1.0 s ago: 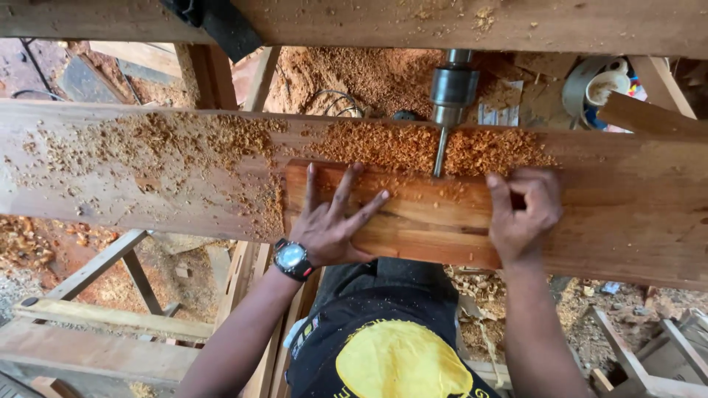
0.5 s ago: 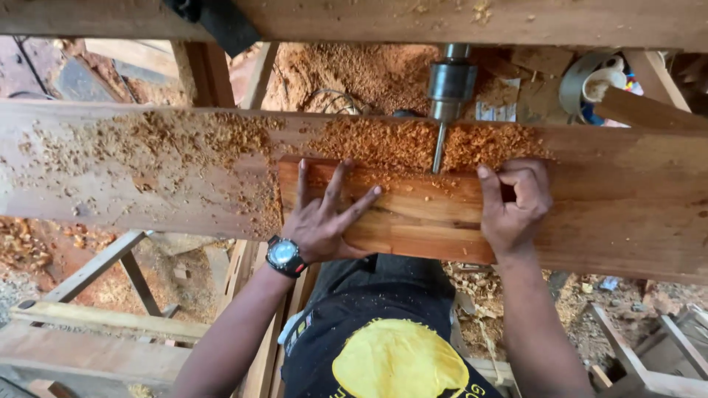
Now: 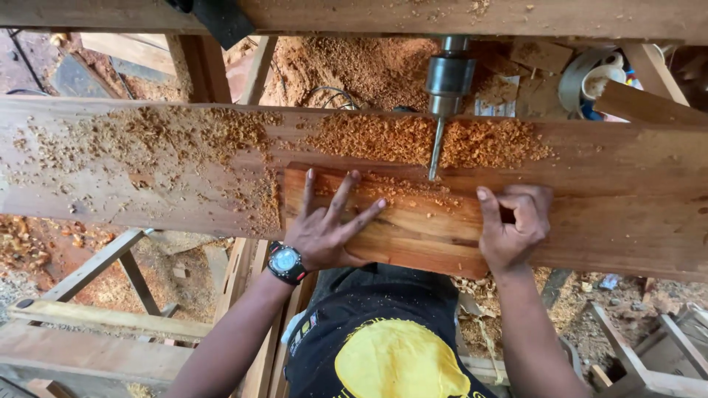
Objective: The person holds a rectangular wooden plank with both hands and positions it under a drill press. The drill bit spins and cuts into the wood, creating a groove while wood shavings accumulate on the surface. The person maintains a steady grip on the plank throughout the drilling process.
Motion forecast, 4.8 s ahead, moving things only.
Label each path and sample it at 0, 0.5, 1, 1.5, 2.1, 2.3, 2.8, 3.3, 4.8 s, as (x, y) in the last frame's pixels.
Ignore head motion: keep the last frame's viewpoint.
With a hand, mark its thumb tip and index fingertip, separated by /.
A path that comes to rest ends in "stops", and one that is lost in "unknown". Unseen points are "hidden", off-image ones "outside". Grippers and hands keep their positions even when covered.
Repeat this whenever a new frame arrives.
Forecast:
short reddish-brown wooden plank: (400, 221) (409, 210) (409, 217) (411, 211) (412, 208) (411, 209) (411, 210) (413, 210) (413, 203)
left hand: (377, 255)/(393, 200) (383, 247)/(400, 187) (379, 256)/(401, 198) (384, 251)/(401, 187) (383, 247)/(403, 186) (385, 248)/(403, 185) (381, 252)/(405, 189) (387, 249)/(406, 192) (388, 245)/(405, 182)
right hand: (484, 186)/(499, 206) (495, 164)/(514, 186) (501, 178)/(513, 206) (503, 158)/(517, 184) (510, 158)/(518, 184) (506, 156)/(515, 183) (513, 164)/(518, 192) (516, 165)/(519, 188) (518, 150)/(522, 179)

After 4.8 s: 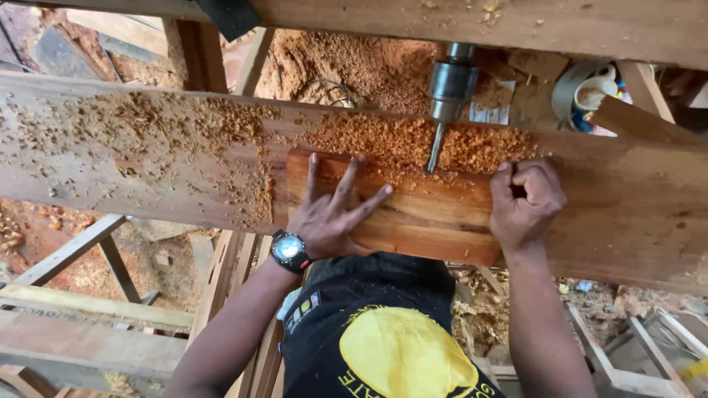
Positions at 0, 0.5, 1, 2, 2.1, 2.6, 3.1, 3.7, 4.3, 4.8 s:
short reddish-brown wooden plank: (406, 208) (408, 206) (403, 223) (399, 208) (398, 208) (398, 209) (396, 210) (392, 210) (400, 224) (410, 215)
left hand: (379, 247)/(400, 188) (377, 245)/(401, 185) (384, 256)/(397, 203) (380, 244)/(398, 188) (379, 245)/(397, 189) (379, 246)/(395, 187) (377, 248)/(393, 191) (377, 246)/(390, 188) (378, 256)/(396, 204) (386, 251)/(407, 195)
right hand: (511, 162)/(512, 190) (510, 160)/(512, 188) (480, 207)/(496, 195) (487, 183)/(504, 177) (484, 185)/(501, 179) (483, 184)/(498, 175) (481, 183)/(498, 177) (476, 184)/(492, 179) (479, 202)/(495, 199) (492, 190)/(510, 186)

